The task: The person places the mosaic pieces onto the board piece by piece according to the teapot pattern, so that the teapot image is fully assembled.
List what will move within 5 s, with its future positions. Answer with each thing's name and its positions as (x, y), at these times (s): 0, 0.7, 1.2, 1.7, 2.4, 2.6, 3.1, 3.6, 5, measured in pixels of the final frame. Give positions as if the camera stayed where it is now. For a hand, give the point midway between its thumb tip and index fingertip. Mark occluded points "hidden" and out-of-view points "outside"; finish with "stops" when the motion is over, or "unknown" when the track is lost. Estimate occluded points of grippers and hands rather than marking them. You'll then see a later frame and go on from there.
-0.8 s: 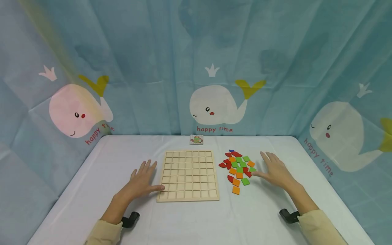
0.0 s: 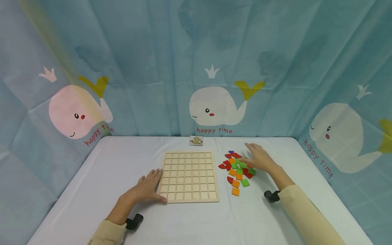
blue semicircle mosaic piece: (231, 152) (231, 152) hidden hidden (230, 150) (230, 148) (224, 147) (210, 145) (187, 156)
right hand: (240, 153) (228, 150) (227, 152) (227, 151) (228, 151) (227, 152) (221, 148) (208, 146) (184, 157)

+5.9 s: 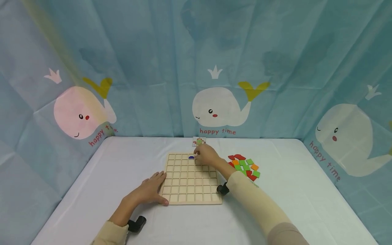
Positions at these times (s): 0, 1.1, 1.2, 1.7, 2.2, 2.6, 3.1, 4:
right hand: (190, 156) (215, 153) (217, 154) (225, 158) (228, 159) (230, 159) (229, 158) (226, 158)

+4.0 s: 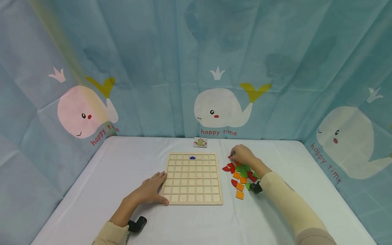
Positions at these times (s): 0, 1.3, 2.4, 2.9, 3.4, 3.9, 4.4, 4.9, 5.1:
red quarter-circle mosaic piece: (231, 156) (229, 156) (226, 155) (220, 153) (209, 152) (196, 154) (187, 159) (185, 162) (185, 162)
right hand: (227, 158) (226, 158) (222, 157) (216, 154) (205, 154) (192, 156) (182, 161) stops

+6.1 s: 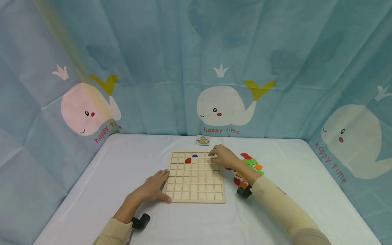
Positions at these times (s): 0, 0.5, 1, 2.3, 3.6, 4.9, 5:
orange square mosaic piece: (241, 162) (241, 162) (241, 162) (240, 160) (234, 155) (202, 156) (201, 157)
right hand: (206, 159) (222, 158) (234, 161) (236, 162) (229, 156) (197, 158) (196, 159)

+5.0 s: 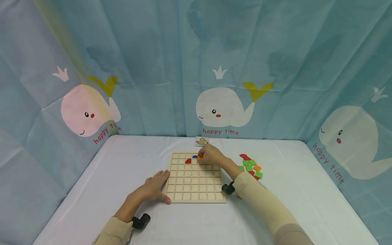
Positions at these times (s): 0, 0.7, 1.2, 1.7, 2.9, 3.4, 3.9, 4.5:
right hand: (195, 160) (190, 162) (190, 162) (199, 157) (236, 154) (238, 158) stops

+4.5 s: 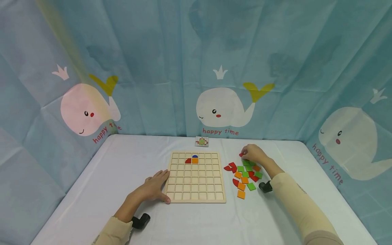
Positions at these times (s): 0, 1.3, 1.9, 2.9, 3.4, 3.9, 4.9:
red quarter-circle mosaic piece: (242, 154) (230, 153) (218, 154) (201, 160) stops
right hand: (238, 157) (226, 155) (213, 157) (196, 162) (196, 162) (201, 160) (233, 161)

